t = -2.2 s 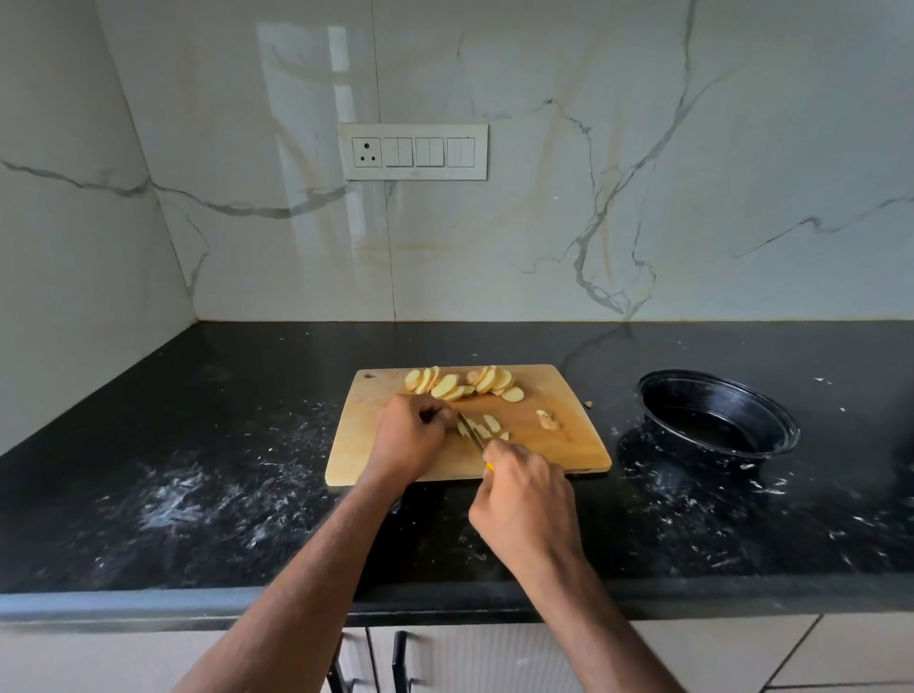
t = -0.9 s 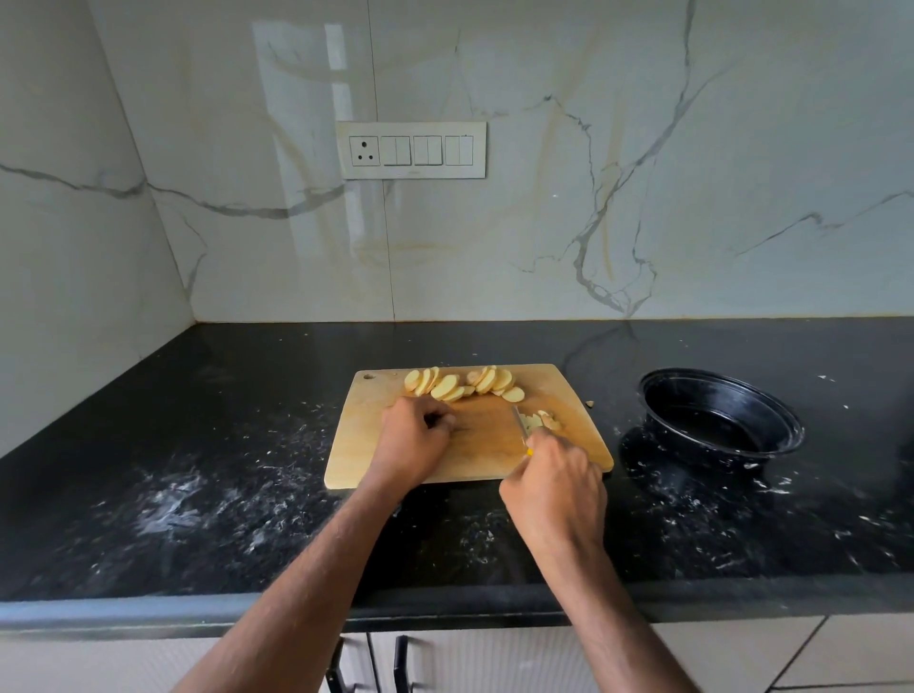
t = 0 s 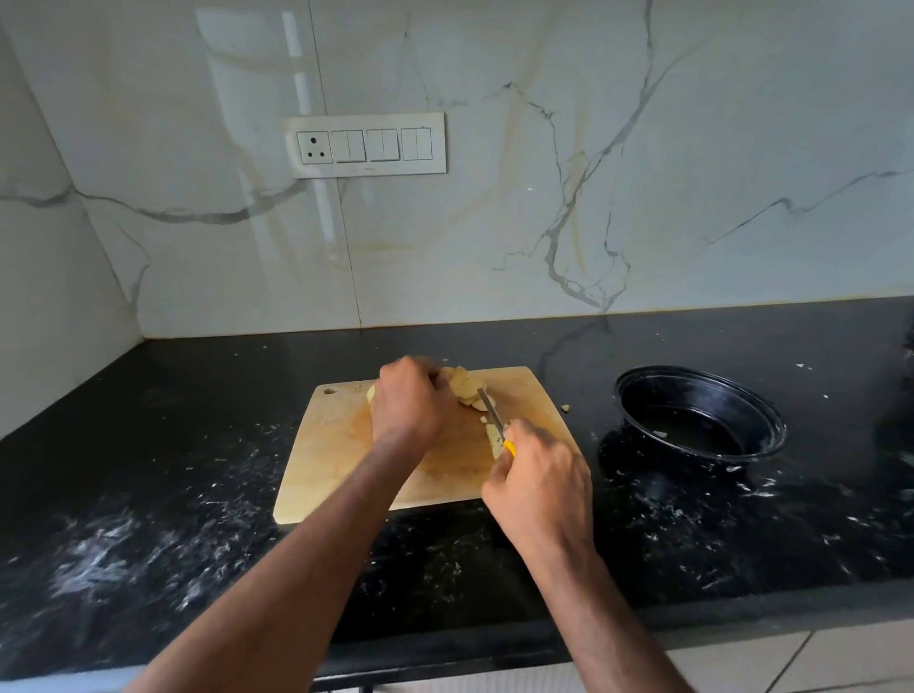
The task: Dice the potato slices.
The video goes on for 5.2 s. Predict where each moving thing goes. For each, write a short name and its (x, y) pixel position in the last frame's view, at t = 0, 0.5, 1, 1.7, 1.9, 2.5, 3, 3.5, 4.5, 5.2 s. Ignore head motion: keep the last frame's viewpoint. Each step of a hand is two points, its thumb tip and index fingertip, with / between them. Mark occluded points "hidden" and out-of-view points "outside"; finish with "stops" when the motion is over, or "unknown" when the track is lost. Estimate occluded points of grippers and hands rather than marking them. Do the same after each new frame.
yellow-handled knife: (503, 433) (455, 448) (473, 444) (470, 471) (462, 475) (458, 477) (460, 488) (478, 489) (444, 476) (469, 488)
round potato slice: (460, 383) (418, 411) (387, 419) (427, 458) stops
left hand: (437, 373)/(442, 389) (404, 397)/(404, 419) (369, 405)/(371, 423) (442, 471)/(433, 435) (440, 466)/(428, 444) (438, 465)/(432, 412) (440, 464)/(447, 433) (435, 465)/(428, 405) (435, 462)/(433, 425) (432, 467)/(416, 417)
right hand: (511, 464)/(506, 451) (461, 469)/(458, 453) (475, 462)/(471, 440) (475, 484)/(469, 470) (464, 485)/(459, 470) (460, 486)/(455, 474) (464, 505)/(462, 501) (484, 503)/(480, 497) (449, 489)/(441, 478) (473, 500)/(470, 498)

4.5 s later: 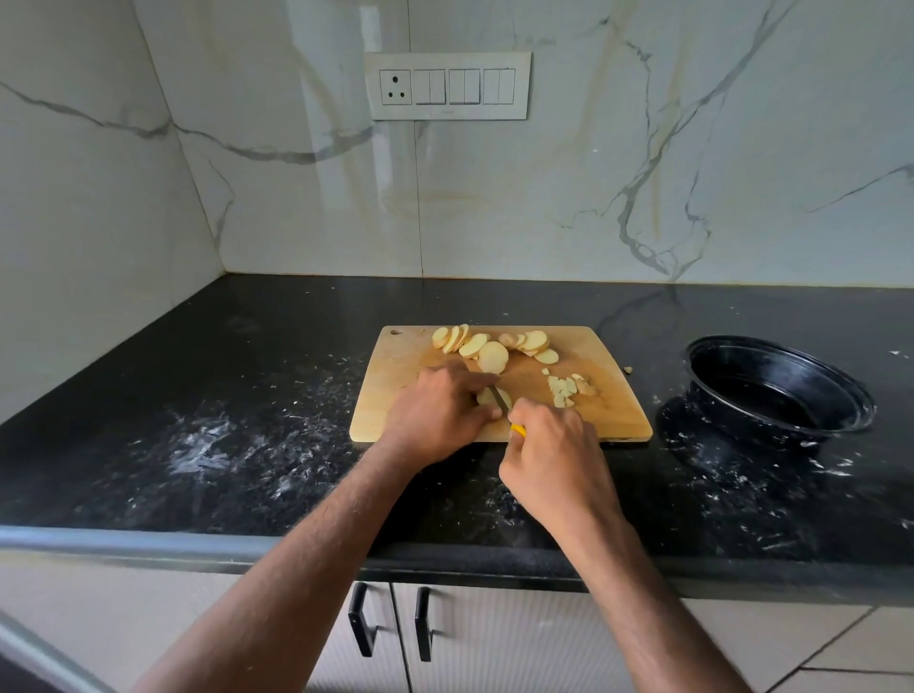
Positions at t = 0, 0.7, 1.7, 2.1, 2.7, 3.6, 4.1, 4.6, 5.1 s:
yellow-handled knife: (510, 416) (536, 427) (503, 415) (530, 453) (514, 425) (503, 420) (503, 421) (532, 450) (565, 413)
left hand: (498, 404)/(498, 370) (496, 408)/(482, 361) (490, 402)/(493, 376) (495, 402)/(494, 385) (486, 408)/(473, 371) (486, 404)/(478, 370) (488, 401)/(475, 365) (489, 405)/(476, 368) (474, 400)/(505, 374)
right hand: (514, 428)/(507, 417) (539, 439)/(537, 437) (507, 425)/(498, 411) (536, 468)/(529, 458) (517, 435)/(514, 430) (501, 434)/(496, 415) (502, 438)/(499, 417) (541, 463)/(541, 465) (566, 427)/(568, 429)

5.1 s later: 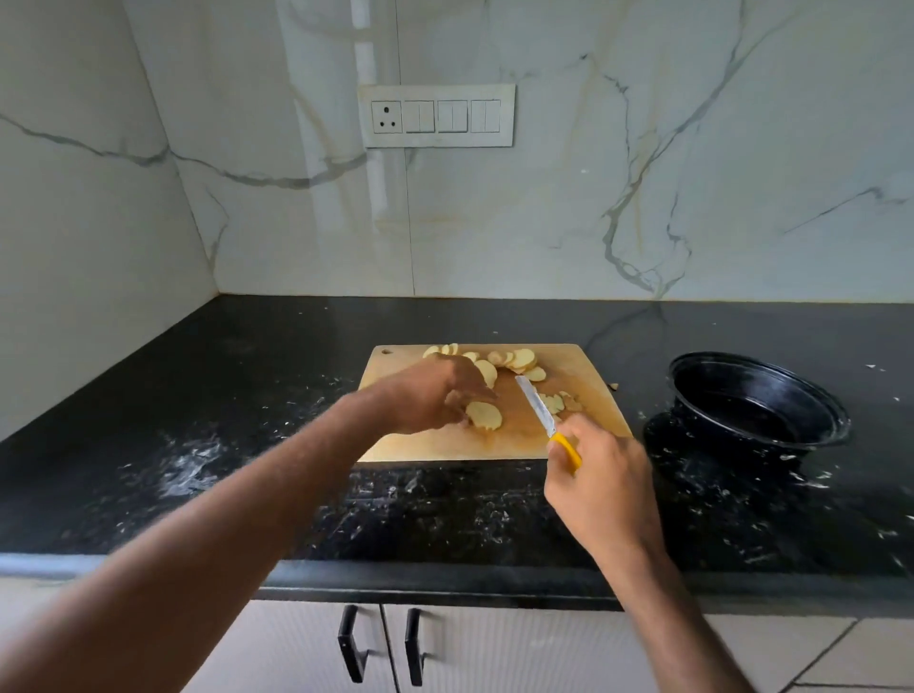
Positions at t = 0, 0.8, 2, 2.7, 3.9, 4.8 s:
yellow-handled knife: (551, 430) (542, 441) (517, 429) (516, 438) stops
left hand: (463, 418)/(494, 392) (509, 418)/(490, 400) (503, 416)/(491, 400) (502, 414)/(485, 398) (494, 410)/(479, 404) (491, 411)/(475, 408)
right hand: (553, 444)/(554, 446) (543, 458)/(546, 450) (518, 448)/(515, 429) (519, 456)/(514, 447) (521, 467)/(519, 459) (521, 467)/(520, 461)

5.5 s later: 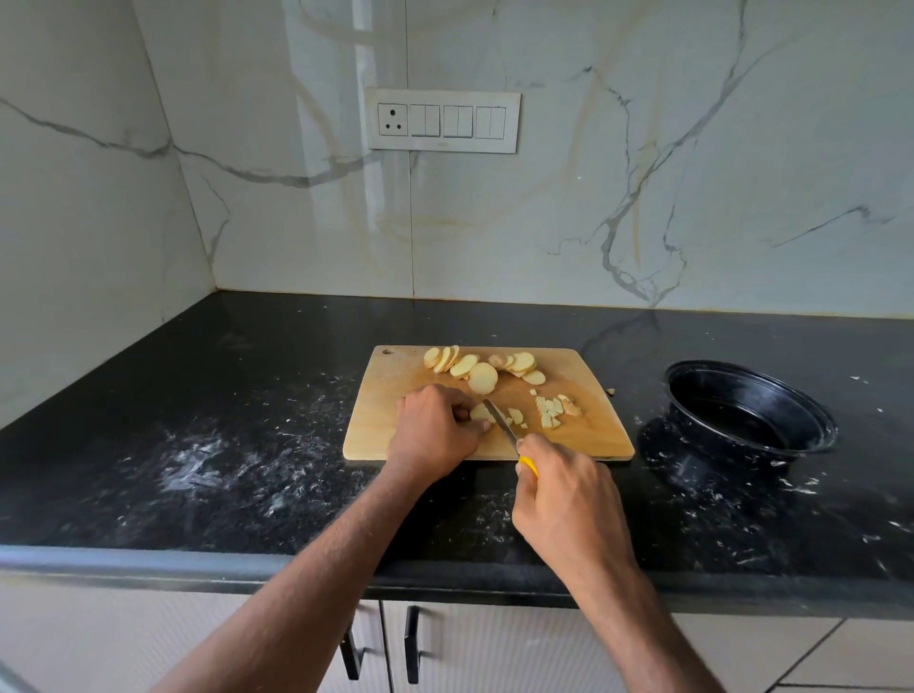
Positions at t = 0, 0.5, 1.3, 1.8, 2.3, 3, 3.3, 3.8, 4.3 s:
yellow-handled knife: (517, 447) (512, 446) (513, 429) (502, 437) (502, 436) (511, 435) (503, 434) (501, 438) (510, 448)
right hand: (519, 467)/(519, 458) (512, 463)/(511, 451) (523, 463)/(514, 453) (506, 451)/(503, 435) (504, 446)/(501, 433) (513, 456)/(509, 448) (504, 450)/(501, 434) (499, 449)/(497, 439) (518, 463)/(514, 461)

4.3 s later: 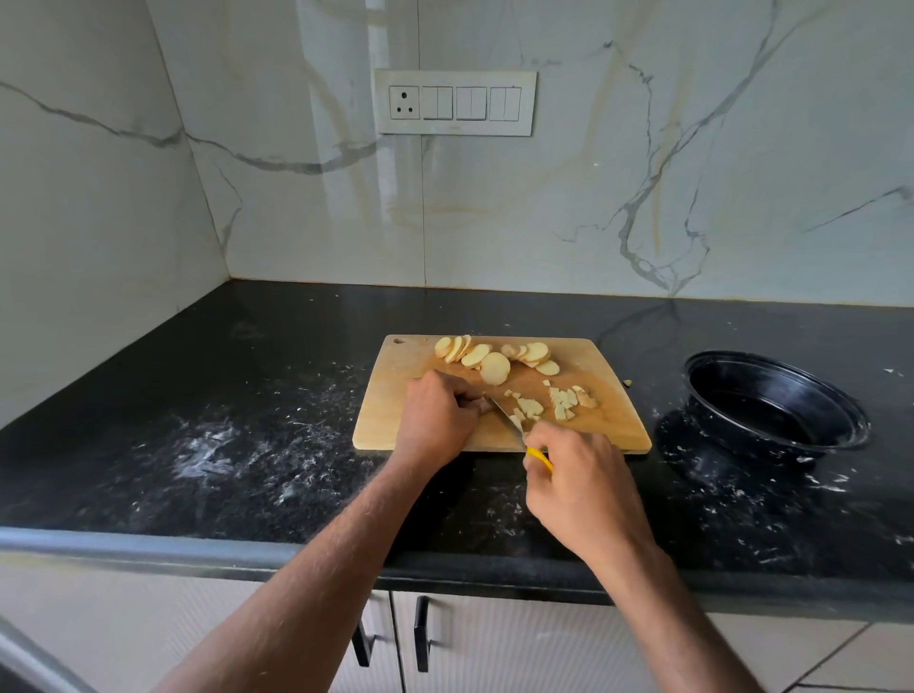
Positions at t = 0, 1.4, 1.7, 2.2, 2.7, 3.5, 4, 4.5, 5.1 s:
yellow-handled knife: (523, 440) (503, 436) (544, 431) (548, 406) (527, 432) (534, 421) (521, 418) (514, 431) (545, 420)
round potato slice: (494, 369) (494, 369) (494, 369) (495, 367) (476, 366) (478, 405) stops
left hand: (485, 402)/(484, 398) (469, 392)/(474, 392) (467, 392)/(477, 390) (491, 377)/(489, 340) (477, 371)/(481, 357) (484, 413)/(492, 389) (491, 409)/(490, 388) (489, 409)/(485, 384) (490, 408)/(482, 387)
right hand: (531, 456)/(527, 453) (501, 438)/(504, 440) (541, 443)/(544, 431) (545, 428)/(555, 421) (522, 438)/(531, 435) (535, 437)/(536, 423) (540, 450)/(524, 420) (513, 435)/(511, 419) (537, 432)/(541, 411)

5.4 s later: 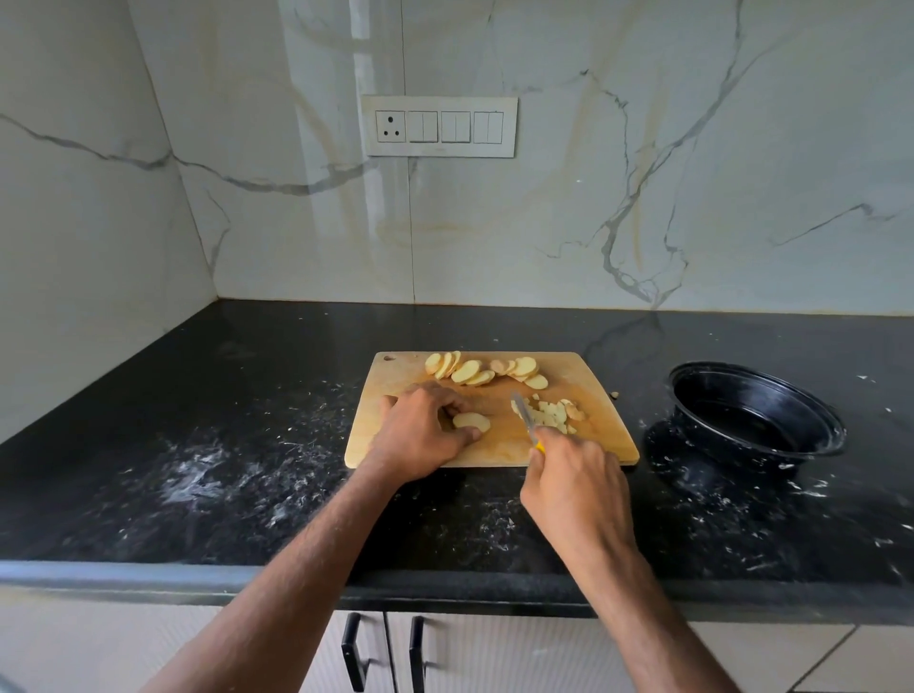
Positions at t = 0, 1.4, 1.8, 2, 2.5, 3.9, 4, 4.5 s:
yellow-handled knife: (531, 432) (510, 456) (511, 442) (491, 435) (481, 425) (484, 438) (484, 437) (475, 425)
left hand: (480, 424)/(472, 405) (478, 418)/(465, 404) (481, 424)/(471, 407) (480, 425)/(468, 407) (471, 428)/(471, 405) (468, 424)/(457, 380) (468, 423)/(457, 378) (463, 426)/(482, 395)
right hand: (527, 449)/(529, 427) (510, 473)/(505, 453) (507, 450)/(504, 426) (486, 448)/(484, 426) (482, 444)/(477, 427) (484, 453)/(481, 435) (482, 452)/(479, 435) (479, 442)/(472, 431)

